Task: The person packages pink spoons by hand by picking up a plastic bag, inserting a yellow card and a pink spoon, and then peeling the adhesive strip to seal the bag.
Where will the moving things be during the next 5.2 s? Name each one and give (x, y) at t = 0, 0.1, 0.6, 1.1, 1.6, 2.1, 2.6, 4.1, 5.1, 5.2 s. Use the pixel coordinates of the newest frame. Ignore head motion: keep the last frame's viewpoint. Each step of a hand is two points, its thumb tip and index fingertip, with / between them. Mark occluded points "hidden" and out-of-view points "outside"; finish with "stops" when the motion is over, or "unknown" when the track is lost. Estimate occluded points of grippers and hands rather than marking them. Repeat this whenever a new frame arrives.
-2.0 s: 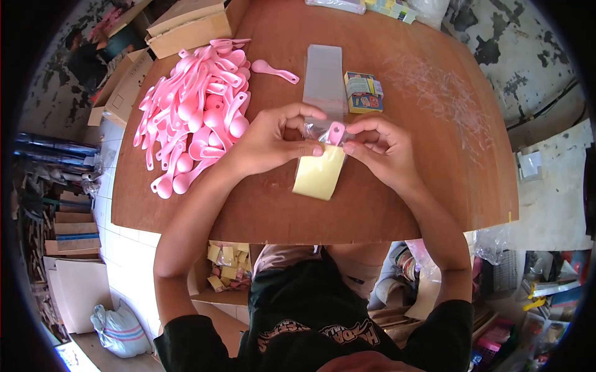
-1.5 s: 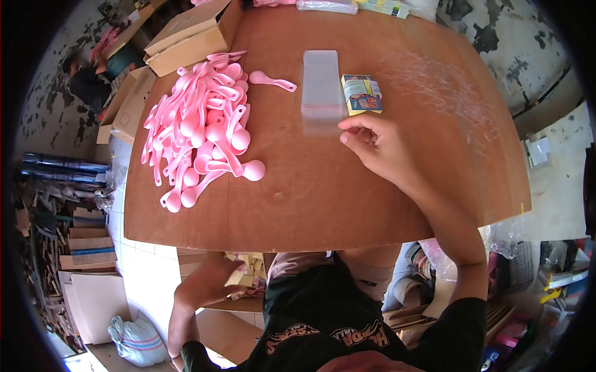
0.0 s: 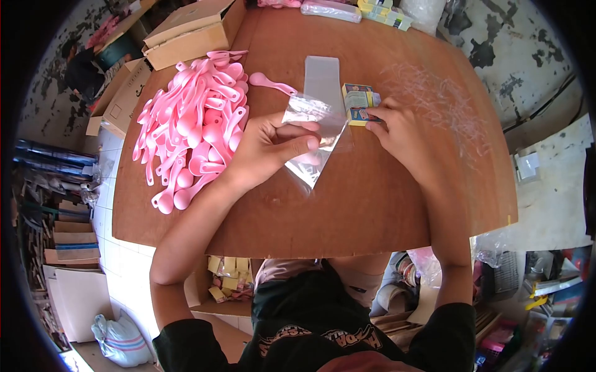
clear plastic bag: (312, 141) (305, 138) (309, 160) (316, 170) (312, 171) (312, 176) (317, 167) (312, 175) (320, 180) (314, 189)
yellow card with printed front: (361, 103) (360, 104) (363, 100) (324, 146) (306, 173) (303, 187) (301, 188) (294, 196) (296, 203) (289, 212)
pink plastic spoon: (272, 84) (272, 84) (272, 84) (272, 84) (272, 84) (272, 84) (272, 84) (372, 116) (320, 169) (313, 179)
left hand: (313, 143)/(316, 128) (305, 134)/(310, 122) (307, 141)/(311, 142) (322, 160)/(324, 163) (324, 159)/(322, 160) (339, 148)/(344, 140) (351, 172)/(351, 144) (327, 187)/(331, 149) (318, 151)/(331, 156) (315, 147)/(329, 147)
right hand: (373, 121)/(371, 113) (372, 122)/(370, 114) (401, 95)/(396, 95) (348, 127)/(347, 125) (335, 153)/(327, 146) (337, 161)/(326, 150) (338, 163)/(330, 156) (410, 104)/(395, 101) (346, 132)/(341, 128) (339, 142)/(335, 137)

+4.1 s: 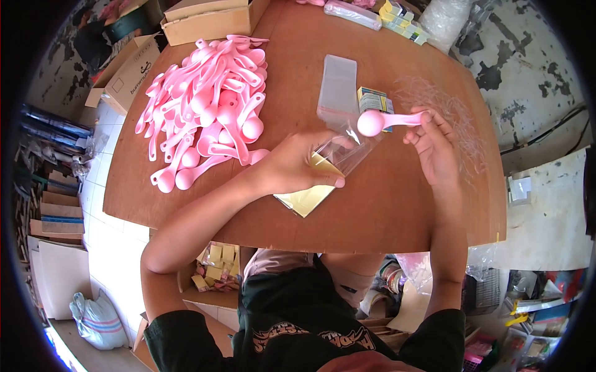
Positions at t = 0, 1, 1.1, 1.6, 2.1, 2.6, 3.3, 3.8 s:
clear plastic bag: (324, 169) (330, 175) (323, 184) (319, 198) (328, 193) (334, 164) (338, 156) (335, 76)
yellow card with printed front: (308, 187) (312, 194) (304, 202) (305, 218) (308, 216) (316, 191) (321, 182) (327, 86)
pink plastic spoon: (390, 121) (337, 164) (328, 172) (328, 185) (336, 183) (333, 155) (334, 155) (335, 77)
thin adhesive backing strip: hidden hidden hidden (348, 144) (364, 143) (414, 61) hidden hidden
left hand: (341, 183)/(348, 147) (342, 145)/(350, 153) (340, 142)/(349, 144) (340, 160)/(349, 146) (330, 171)/(356, 148) (326, 140)/(336, 118) (327, 133)/(329, 93) (320, 125)/(301, 71)
right hand: (428, 115)/(414, 111) (370, 132)/(365, 127) (363, 140)/(358, 135) (356, 150)/(360, 145) (366, 141)/(368, 140) (419, 60)/(419, 58) (359, 108)/(350, 102) (360, 58)/(359, 56)

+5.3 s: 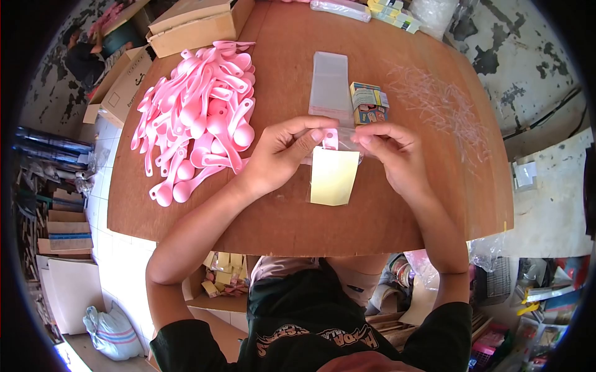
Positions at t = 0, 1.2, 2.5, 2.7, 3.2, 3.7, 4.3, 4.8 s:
clear plastic bag: (331, 88) (331, 88) (336, 109) (327, 127) (323, 129) (318, 125) (321, 156) (320, 159)
yellow card with printed front: (370, 102) (370, 102) (370, 102) (370, 102) (369, 104) (393, 113) (345, 148) (333, 152)
left hand: (319, 131)/(334, 125) (327, 157)/(330, 136) (312, 146)/(338, 119) (322, 150)/(340, 131) (315, 137)/(320, 127) (308, 125)/(312, 113) (320, 151)/(321, 126) (326, 164)/(329, 143)
right hand: (364, 137)/(357, 130) (350, 159)/(353, 139) (355, 143)/(358, 143) (348, 153)/(351, 153) (378, 127)/(376, 115) (423, 115)/(421, 108) (371, 134)/(366, 130) (362, 140)/(360, 134)

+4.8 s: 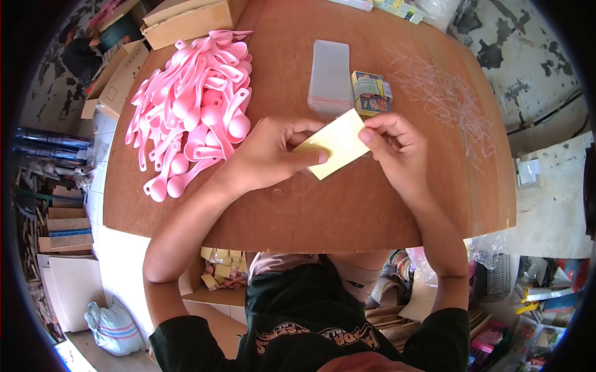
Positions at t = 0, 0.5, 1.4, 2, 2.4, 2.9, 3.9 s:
clear plastic bag: (319, 152) (316, 161) (325, 180) (328, 188) (335, 188) (321, 172) (323, 167)
yellow card with printed front: (333, 144) (313, 167) (314, 193) (307, 212) (311, 211) (308, 184) (310, 180)
pink plastic spoon: (233, 107) (233, 107) (233, 107) (231, 111) (219, 95) (401, 91) (387, 134)
left hand: (326, 157)/(329, 135) (341, 142)/(341, 125) (345, 191)/(355, 156) (340, 221)/(366, 178) (342, 217)/(367, 175) (337, 179)/(339, 143) (332, 177)/(334, 127)
right hand: (364, 132)/(362, 125) (351, 153)/(343, 140) (357, 120)/(352, 111) (237, 88)/(242, 83) (229, 59)/(231, 57) (436, 85)/(433, 76) (409, 101)/(402, 95)

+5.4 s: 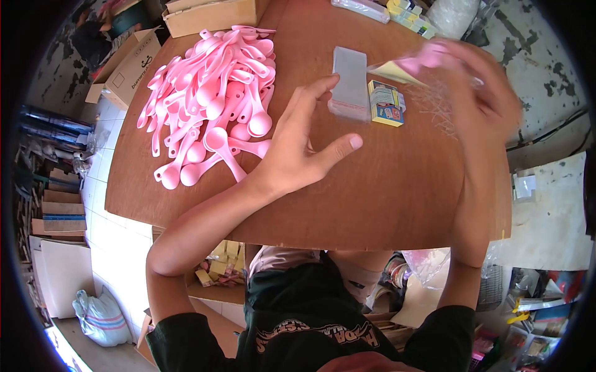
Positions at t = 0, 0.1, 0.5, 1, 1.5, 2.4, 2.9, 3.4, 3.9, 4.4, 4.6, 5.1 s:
clear plastic bag: (417, 65) (388, 68) (358, 173) (340, 190) (352, 192) (345, 203) (349, 199) (344, 204) (360, 178) (363, 148) (366, 148) (365, 110)
yellow card with printed front: (393, 73) (377, 76) (343, 200) (331, 208) (332, 217) (335, 219) (336, 220) (336, 223) (350, 202) (352, 178) (355, 179) (356, 175)
pink plastic spoon: (416, 63) (381, 65) (346, 163) (343, 176) (349, 186) (351, 186) (349, 186) (349, 188) (350, 168) (347, 149) (350, 151) (360, 116)
thin adhesive backing strip: hidden hidden hidden (364, 132) (386, 140) (366, 153) (371, 145) (363, 149) (412, 127) (460, 104) hidden hidden
left hand: (356, 142)/(334, 80) (354, 138)/(334, 81) (354, 135)/(362, 109) (353, 151)/(364, 129) (351, 168)/(372, 141) (351, 172)/(370, 150) (353, 166)/(370, 141) (350, 174)/(359, 162) (351, 154)/(363, 128) (346, 132)/(349, 102) (351, 134)/(349, 97) (360, 146)/(323, 64)
right hand: (444, 59)/(445, 43) (416, 56)/(415, 43) (385, 113)/(376, 103) (369, 139)/(372, 129) (392, 132)/(395, 129) (375, 150)/(381, 151) (381, 151)/(382, 143) (375, 155)/(374, 149) (441, 112)/(437, 108) (470, 110)/(466, 98) (436, 104)/(420, 98) (397, 110)/(396, 105)

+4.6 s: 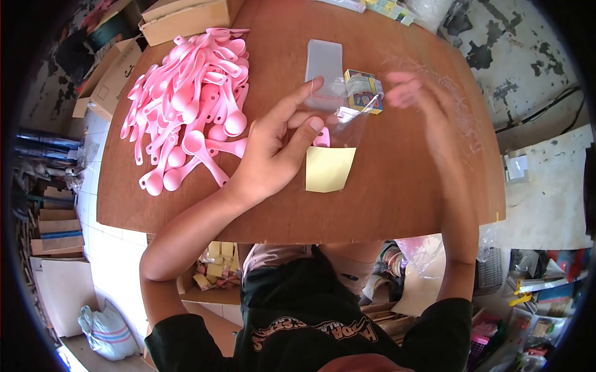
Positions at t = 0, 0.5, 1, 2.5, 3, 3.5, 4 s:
clear plastic bag: (337, 138) (329, 99) (338, 131) (333, 161) (331, 155) (333, 155) (280, 281)
yellow card with printed front: (329, 169) (330, 165) (331, 161) (331, 167) (330, 163) (329, 162) (266, 281)
pink plastic spoon: (321, 141) (325, 104) (321, 128) (326, 137) (325, 128) (328, 127) hidden
left hand: (319, 124)/(316, 87) (327, 135)/(282, 57) (335, 145)/(326, 95) (306, 126)/(321, 135) (323, 141)/(325, 126) (328, 151)/(329, 125) (274, 290)/(295, 272)
right hand: (410, 86)/(393, 82) (362, 94)/(361, 90) (362, 108)/(353, 110) (367, 140)/(357, 137) (350, 150)/(350, 129) (340, 154)/(349, 114) (355, 155)/(347, 127)

